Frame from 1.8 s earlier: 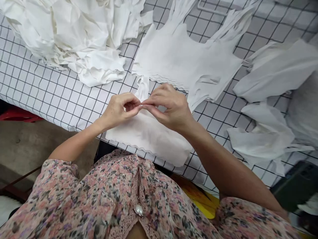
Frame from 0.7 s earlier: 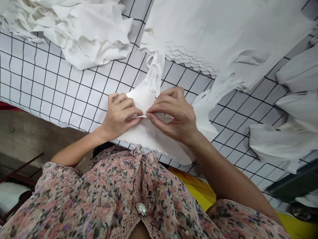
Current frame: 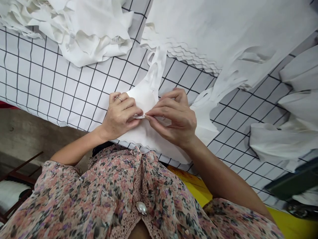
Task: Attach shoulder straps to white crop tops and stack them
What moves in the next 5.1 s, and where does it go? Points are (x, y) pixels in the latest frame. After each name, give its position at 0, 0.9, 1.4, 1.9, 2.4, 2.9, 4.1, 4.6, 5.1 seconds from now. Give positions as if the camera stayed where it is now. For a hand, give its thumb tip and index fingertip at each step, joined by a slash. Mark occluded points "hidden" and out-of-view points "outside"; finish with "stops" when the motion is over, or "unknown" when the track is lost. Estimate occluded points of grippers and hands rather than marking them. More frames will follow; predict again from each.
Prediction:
white crop top with straps: (153, 134) (153, 134) (152, 133) (152, 134) (152, 134) (152, 134) (164, 127) (165, 128) (159, 123)
left hand: (141, 112)/(138, 115) (143, 114)/(140, 116) (142, 114)/(140, 116) (142, 114)/(139, 118) (143, 113)/(139, 119) (144, 115)/(141, 120) (146, 109)/(142, 112) (136, 113)/(147, 102) (112, 131)/(116, 129)
right hand: (144, 117)/(143, 117) (146, 118)/(145, 119) (149, 115)/(150, 117) (148, 118)/(149, 120) (150, 120)/(147, 122) (151, 118)/(150, 121) (187, 5)/(178, 52) (158, 81)/(148, 68) (172, 151)/(183, 143)

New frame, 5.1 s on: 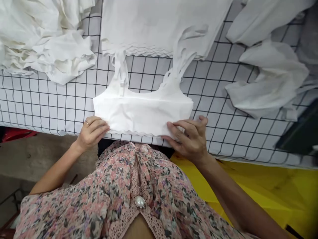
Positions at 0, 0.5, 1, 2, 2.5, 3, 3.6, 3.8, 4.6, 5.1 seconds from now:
white crop top with straps: (143, 113) (141, 113) (135, 113) (141, 117) (149, 119) (151, 116) (144, 117) (142, 115) (143, 112) (143, 112)
left hand: (106, 130)/(108, 127) (123, 126)/(121, 106) (157, 118)/(164, 100) outside/(187, 16) (208, 30)/(195, 37) (168, 84)/(171, 78) (154, 106)/(151, 106) (156, 106)/(154, 109) (156, 108)/(154, 114) (158, 106)/(154, 113)
right hand: (165, 135)/(168, 124) (160, 129)/(169, 105) (177, 24)/(176, 25) (204, 30)/(184, 35) outside/(195, 19) (195, 64)/(189, 66) (167, 96)/(165, 102) (164, 105)/(161, 108) (165, 112)/(163, 116) (163, 113)/(162, 115)

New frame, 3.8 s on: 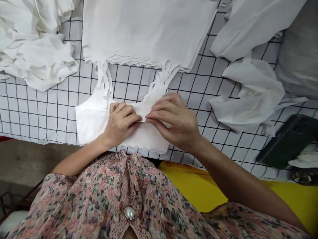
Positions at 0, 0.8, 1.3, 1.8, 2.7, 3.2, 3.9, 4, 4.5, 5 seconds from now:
left hand: (141, 117)/(140, 120) (140, 119)/(139, 125) stops
right hand: (147, 119)/(144, 121) (148, 126)/(145, 130) (146, 126)/(145, 129) (148, 125)/(145, 129) (148, 126)/(145, 129) (148, 127)/(145, 129) (151, 124)/(148, 126) (149, 125)/(146, 129) stops

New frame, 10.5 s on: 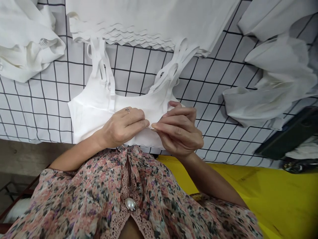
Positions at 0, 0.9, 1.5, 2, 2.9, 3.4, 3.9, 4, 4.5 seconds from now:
left hand: (147, 123)/(148, 125) (147, 131)/(150, 133) (146, 132)/(152, 132) (148, 129)/(151, 130) (147, 122)/(148, 124) (146, 121)/(146, 123) (145, 114)/(146, 116) (143, 113)/(144, 115) (138, 102)/(133, 98)
right hand: (154, 126)/(149, 126) (156, 130)/(152, 136) (160, 132)/(151, 136) (161, 133)/(155, 135) (152, 119)/(157, 125) (148, 123)/(152, 126) (193, 64)/(198, 55) (198, 58)/(196, 55) (186, 41)/(177, 36)

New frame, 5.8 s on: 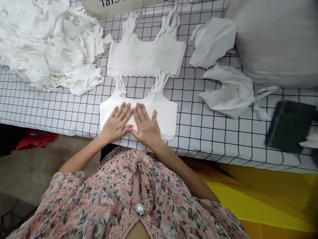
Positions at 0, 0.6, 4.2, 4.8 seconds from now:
left hand: (128, 126)/(131, 108) (126, 122)/(123, 104) (108, 121)/(101, 108) (109, 116)/(105, 118)
right hand: (131, 128)/(137, 106) (117, 86)/(120, 87) (175, 128)/(177, 122) (162, 126)/(171, 126)

